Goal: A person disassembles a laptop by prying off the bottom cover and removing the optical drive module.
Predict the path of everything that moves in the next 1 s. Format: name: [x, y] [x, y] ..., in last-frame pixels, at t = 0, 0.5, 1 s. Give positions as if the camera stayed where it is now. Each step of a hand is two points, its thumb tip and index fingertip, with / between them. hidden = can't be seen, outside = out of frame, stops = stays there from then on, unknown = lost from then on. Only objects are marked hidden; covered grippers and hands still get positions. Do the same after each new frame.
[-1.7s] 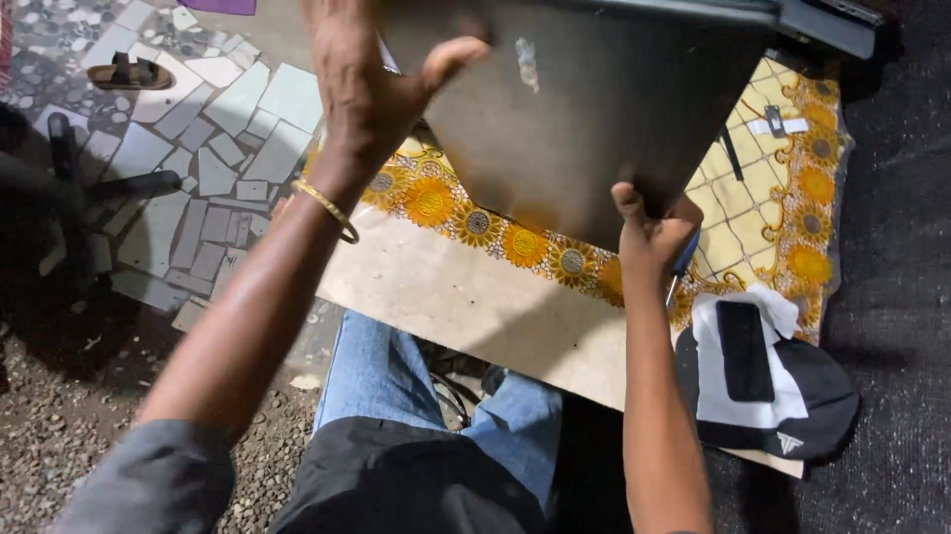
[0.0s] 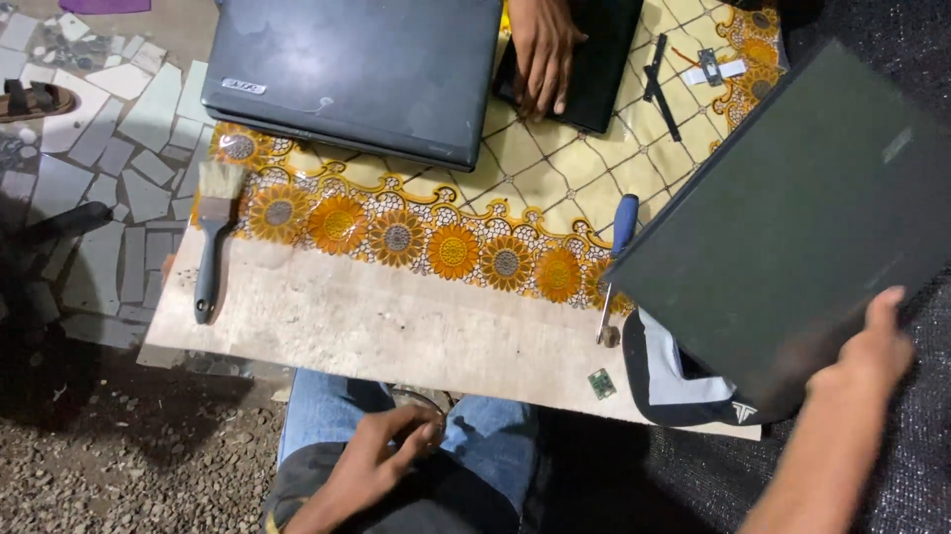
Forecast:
black Acer laptop: [802, 230] [762, 215] [734, 205]
left hand: [428, 430]/[440, 432] [380, 432]/[382, 428] [367, 455]/[371, 449]

